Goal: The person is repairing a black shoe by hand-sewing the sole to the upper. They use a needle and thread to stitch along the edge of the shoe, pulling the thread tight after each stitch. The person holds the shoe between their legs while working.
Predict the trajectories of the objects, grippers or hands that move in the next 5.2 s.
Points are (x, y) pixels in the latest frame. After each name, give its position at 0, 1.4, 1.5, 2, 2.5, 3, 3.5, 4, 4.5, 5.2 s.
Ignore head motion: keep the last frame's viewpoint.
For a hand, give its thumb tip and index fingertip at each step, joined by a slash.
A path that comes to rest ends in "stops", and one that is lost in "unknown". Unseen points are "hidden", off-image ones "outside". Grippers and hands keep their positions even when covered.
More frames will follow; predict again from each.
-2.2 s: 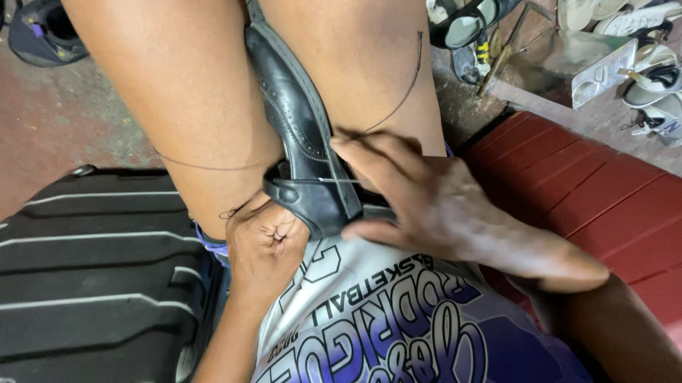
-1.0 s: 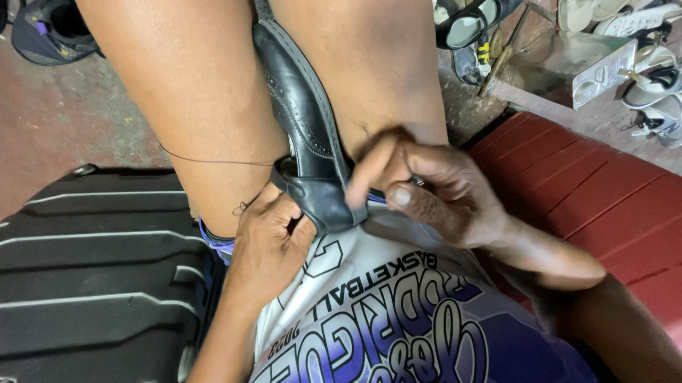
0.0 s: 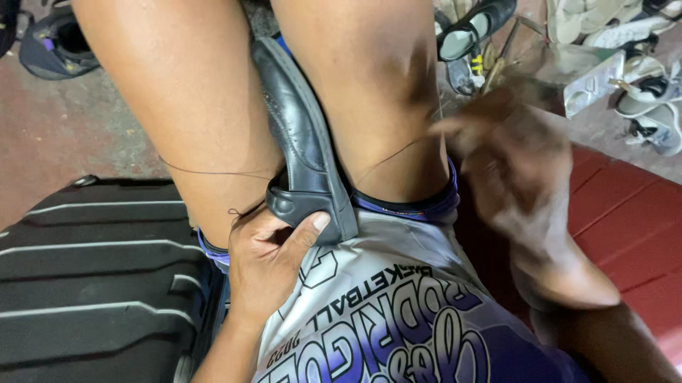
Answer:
wooden-handled sewing awl: (442, 133) (354, 194) (346, 193) (349, 193) (370, 201) (376, 194) (367, 191) (348, 195) (350, 192) hidden
black sewing thread: (254, 176) (252, 168) (252, 168) (252, 168) (243, 173) (248, 163) (233, 169) (245, 171) (246, 170) (238, 176)
left hand: (323, 218)/(319, 208) (328, 211)/(318, 210) (327, 211)/(318, 208) (318, 219)/(304, 219) (166, 256)/(163, 249) (264, 222)/(263, 217) (280, 245)/(280, 238) (298, 203)/(302, 219) (306, 220)/(309, 222) (285, 228)/(281, 218)
right hand: (464, 144)/(440, 154) (385, 206)/(364, 193) (374, 198)/(352, 191) (353, 191)/(371, 194) (365, 207)/(364, 195) (375, 187)/(359, 189) (375, 195)/(365, 187) (373, 194)/(358, 191) (373, 205)/(368, 194) (410, 188)/(458, 181)

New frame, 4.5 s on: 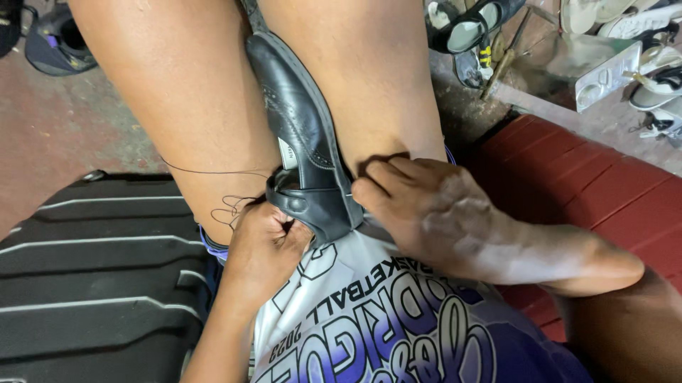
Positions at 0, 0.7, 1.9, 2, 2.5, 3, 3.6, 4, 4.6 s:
black leather strap shoe: (306, 138) (299, 144) (294, 136) (296, 132) (297, 129) (295, 129) (303, 141) (319, 135) (321, 128)
wooden-handled sewing awl: (353, 195) hidden (356, 196) (373, 197) (365, 197) (379, 196) (396, 195) (381, 185) (381, 180)
black sewing thread: (248, 172) (240, 178) (239, 163) (241, 161) (242, 161) (238, 166) (245, 170) (221, 173) (239, 171)
left hand: (308, 221)/(312, 222) (287, 230)/(283, 220) (277, 228)/(272, 197) (291, 229)/(285, 184) (353, 231)/(326, 136) (360, 229)/(304, 127) (214, 220)/(219, 205) (284, 191)/(282, 163) outside
right hand: (376, 208)/(372, 196) (414, 188)/(462, 182) (347, 198)/(349, 192) (359, 213)/(361, 206) (341, 229)/(345, 211) (433, 157)/(424, 141) (372, 230)/(365, 172) (341, 232)/(357, 139) (340, 220)/(352, 139)

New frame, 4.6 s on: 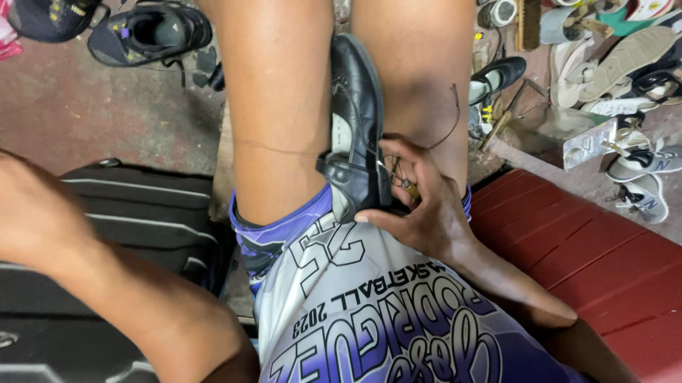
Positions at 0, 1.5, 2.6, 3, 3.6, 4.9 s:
black leather strap shoe: (359, 128) (346, 126) (358, 146) (352, 145) (348, 145) (351, 139)
wooden-handled sewing awl: (405, 183) (397, 193) (415, 193) (474, 178) (462, 188) (450, 178)
black sewing thread: (282, 150) (306, 145) (438, 124) (425, 154) (414, 178) (427, 157)
left hand: (55, 142)/(56, 127) (256, 134)/(247, 132) (198, 121)/(172, 163) (299, 166)/(301, 149) (331, 184)/(321, 183) (366, 194)/(357, 178)
right hand: (360, 216)/(384, 143) (356, 223)/(370, 154) (394, 233)/(397, 164) (437, 193)/(433, 169) (438, 191)/(437, 195) (454, 153)/(431, 170)

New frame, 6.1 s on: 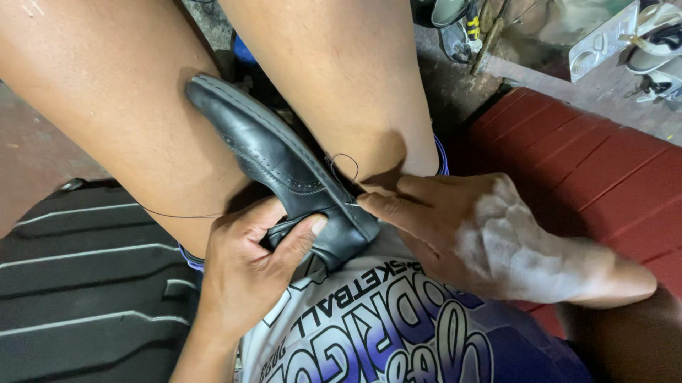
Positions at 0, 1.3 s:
wooden-handled sewing awl: (356, 203) (341, 200)
right hand: (399, 214)/(379, 186) (359, 196)/(346, 184)

